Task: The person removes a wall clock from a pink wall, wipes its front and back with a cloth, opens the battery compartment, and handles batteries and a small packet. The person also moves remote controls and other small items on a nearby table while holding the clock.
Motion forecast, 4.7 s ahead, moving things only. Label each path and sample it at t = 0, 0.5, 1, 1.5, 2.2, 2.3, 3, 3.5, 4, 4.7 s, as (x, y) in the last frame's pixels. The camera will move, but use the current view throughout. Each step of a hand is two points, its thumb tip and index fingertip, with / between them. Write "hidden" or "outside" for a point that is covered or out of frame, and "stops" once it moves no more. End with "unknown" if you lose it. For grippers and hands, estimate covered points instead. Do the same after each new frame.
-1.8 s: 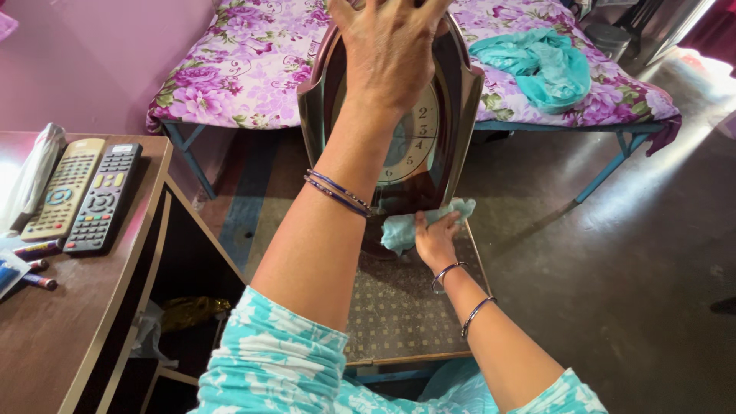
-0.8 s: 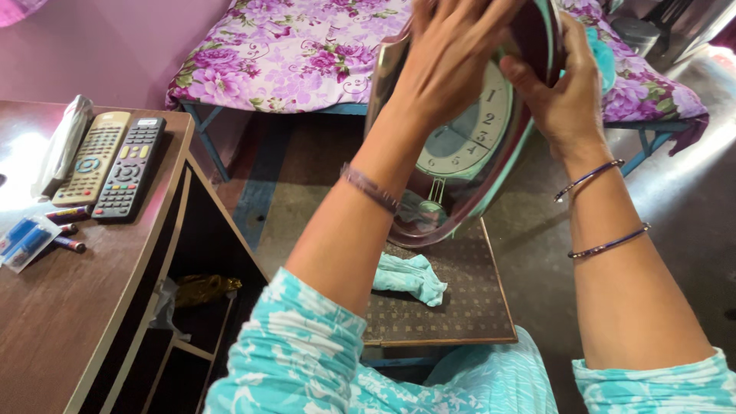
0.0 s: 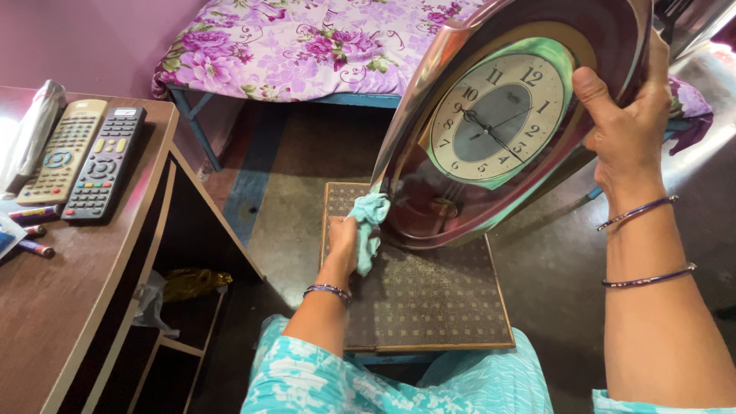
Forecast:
oval maroon wall clock: (506, 121) (521, 123) (526, 127) (537, 155) (451, 202) (441, 205) (404, 238) (402, 241) (403, 242) (406, 236)
small light turquoise cloth: (368, 227) (369, 220) (372, 224) (355, 223) (294, 216) (292, 216) (290, 230) (293, 234) (291, 232) (351, 182)
left hand: (355, 221)/(357, 222) (352, 197)/(377, 203) (370, 193)/(383, 203) (366, 205)/(372, 205) (313, 211)/(290, 205) (310, 211)/(284, 206) (308, 234)/(300, 228) (310, 241)/(300, 231) (309, 242)/(294, 229) (349, 210)/(334, 183)
right hand: (573, 72)/(623, 23) (602, 87)/(631, 57) outside/(662, 42) outside/(675, 113) (579, 178)/(569, 180) (570, 187)/(560, 191) (511, 226)/(502, 235) (505, 230)/(496, 239) (505, 229)/(502, 231) (408, 226)/(408, 217)

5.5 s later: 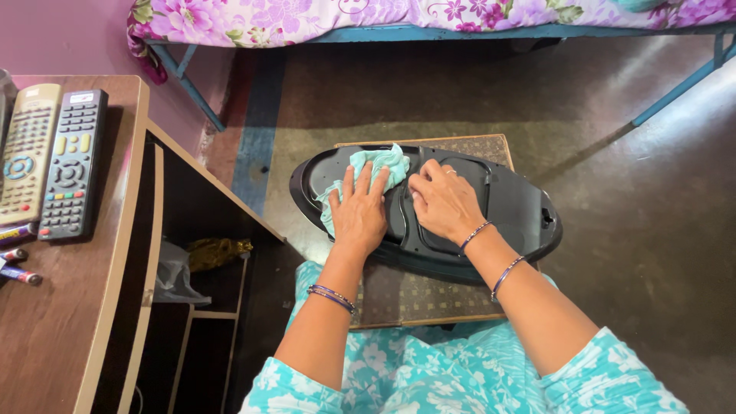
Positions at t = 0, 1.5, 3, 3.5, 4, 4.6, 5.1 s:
small light turquoise cloth: (366, 175) (369, 175) (415, 150) (342, 154) (441, 170) (521, 186) (511, 165)
black battery compartment cover: (455, 200) (510, 228) (529, 190) (529, 197) (521, 208) (523, 207) (529, 207)
left hand: (380, 201)/(384, 168) (384, 200)/(387, 169) (420, 173)/(435, 152) (349, 177)/(354, 150) (429, 193)/(436, 168) (531, 210)/(534, 181) (531, 189)/(517, 160)
right hand: (415, 193)/(417, 191) (496, 171)/(496, 169) (481, 210)/(487, 190) (480, 213)/(486, 191) (558, 200)/(568, 184) (547, 206)/(543, 193) (552, 201)/(535, 189)

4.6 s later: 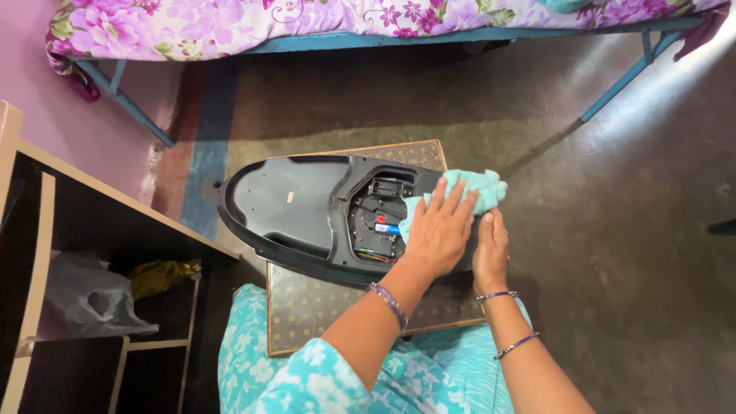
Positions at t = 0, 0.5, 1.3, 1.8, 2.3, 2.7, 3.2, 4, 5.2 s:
small light turquoise cloth: (460, 195) (451, 175) (446, 177) (451, 243) (385, 206) (321, 181) (261, 183) (356, 238) (394, 218)
black battery compartment cover: (460, 219) (467, 218) (461, 219) (452, 197) (454, 207) (461, 226) stops
left hand: (471, 220)/(473, 190) (471, 198)/(456, 168) (445, 204)/(450, 176) (464, 274)/(465, 254) (386, 226)/(394, 215) (334, 202)/(341, 173) (282, 203)/(278, 173) (366, 230)/(363, 202) (329, 221)/(336, 194)
right hand: (489, 214)/(487, 200) (493, 209)/(479, 197) (497, 206)/(482, 194) (498, 205)/(484, 194) (498, 202)/(491, 194) (443, 203)/(451, 173) (347, 238)/(338, 212) (363, 190)/(360, 168) (382, 186)/(390, 168)

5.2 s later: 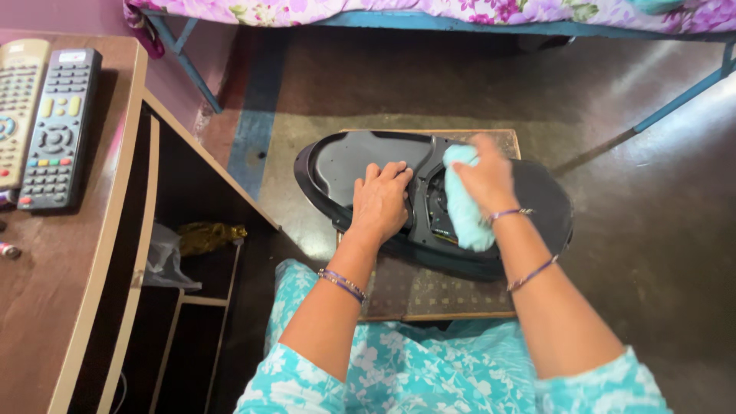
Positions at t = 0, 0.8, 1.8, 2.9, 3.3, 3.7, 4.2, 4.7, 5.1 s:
small light turquoise cloth: (465, 201) (476, 211) (473, 231) (425, 267) stops
small battery packet: outside outside outside outside outside (17, 195) (109, 158) (219, 113) (449, 200)
left hand: (399, 197)/(409, 172) (402, 196)/(410, 171) (387, 192)/(403, 166) (340, 204)/(352, 178) (120, 158)/(118, 123) outside outside (228, 168)/(184, 107) (445, 198)/(455, 172)
right hand: (453, 169)/(461, 153) (453, 185)/(451, 176) (438, 258)/(419, 244) (364, 239)/(359, 221) (241, 218)/(216, 201) (118, 243)/(61, 229) (146, 247)/(89, 228) (321, 207)/(305, 170) (488, 194)/(463, 181)

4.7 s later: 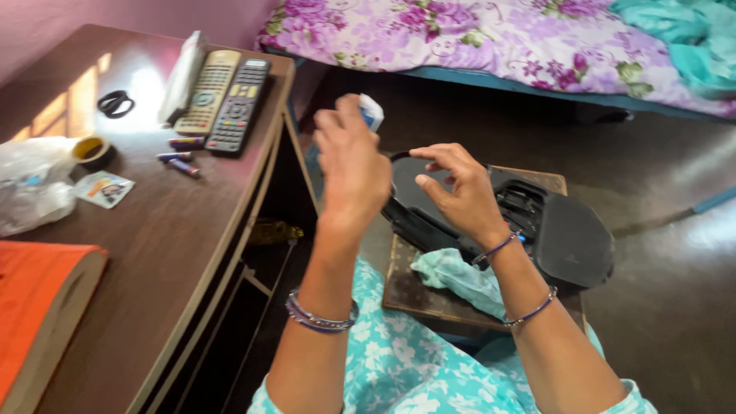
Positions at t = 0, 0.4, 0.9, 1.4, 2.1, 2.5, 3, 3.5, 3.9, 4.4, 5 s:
small battery packet: (368, 113) (506, 199) (527, 226) (518, 231) (515, 234) (512, 223) (510, 237) (506, 240) (508, 236) (502, 232) (435, 188)
blue AA battery: hidden hidden hidden hidden hidden hidden (502, 220) (483, 223) (461, 237) (475, 236) (468, 220)
left hand: (367, 147)/(356, 104) (503, 196)/(512, 179) (518, 220)/(520, 215) (509, 220)/(509, 220) (506, 225)/(504, 217) (515, 223)/(513, 206) (506, 225)/(499, 221) (490, 223)/(490, 220) (458, 222)/(468, 219) (502, 233)/(490, 230) (421, 187)/(420, 185)
right hand: (419, 182)/(414, 154) (538, 193)/(518, 185) (538, 215)/(528, 212) (527, 214)/(516, 221) (527, 216)/(512, 219) (525, 213)/(513, 219) (519, 221)/(509, 227) (518, 222)/(501, 224) (525, 220)/(507, 221) (511, 227)/(504, 220) (512, 233)/(505, 228)

